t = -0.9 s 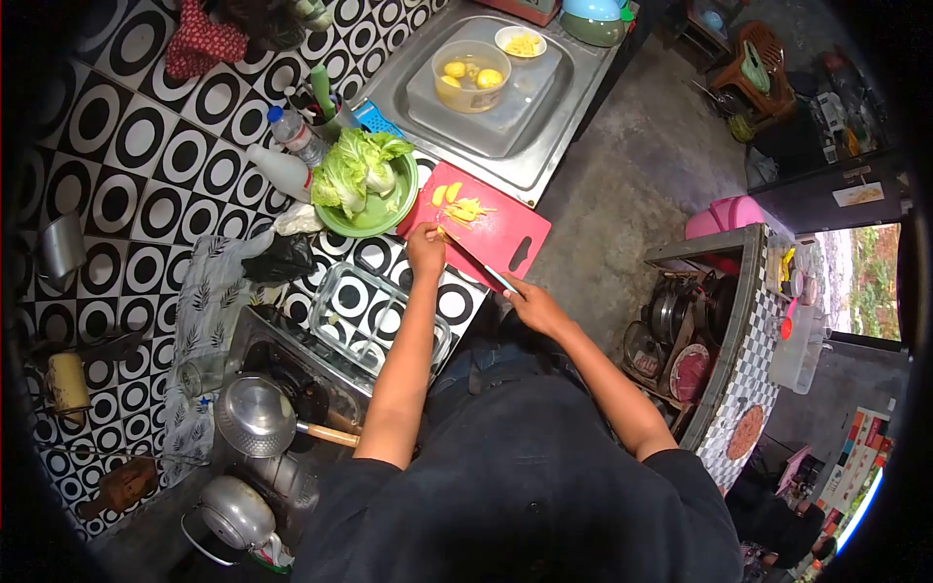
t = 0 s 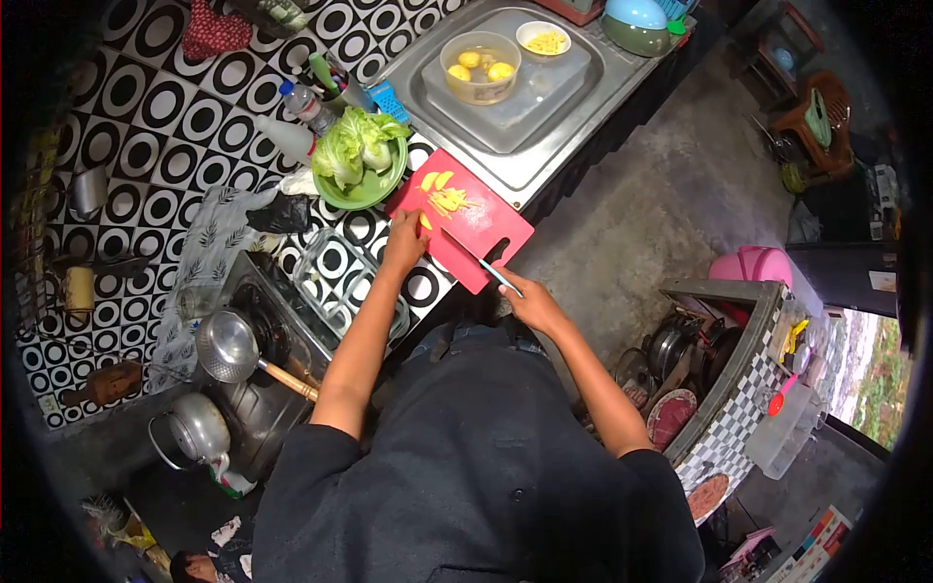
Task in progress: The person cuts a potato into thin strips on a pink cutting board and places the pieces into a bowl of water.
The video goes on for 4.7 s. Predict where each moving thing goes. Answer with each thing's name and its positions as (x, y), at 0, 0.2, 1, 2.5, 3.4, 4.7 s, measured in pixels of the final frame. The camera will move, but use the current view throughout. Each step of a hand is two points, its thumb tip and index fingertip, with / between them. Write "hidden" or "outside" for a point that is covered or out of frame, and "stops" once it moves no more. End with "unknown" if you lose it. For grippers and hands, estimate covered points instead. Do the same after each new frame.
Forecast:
kitchen knife with light blue handle: (481, 262) (483, 262) (461, 250) (463, 243) (437, 246) (436, 247)
right hand: (501, 287)/(496, 268) (508, 290)/(503, 273) (489, 290)/(482, 256) (485, 270)/(472, 237) (465, 286)/(445, 245) (460, 289)/(443, 249)

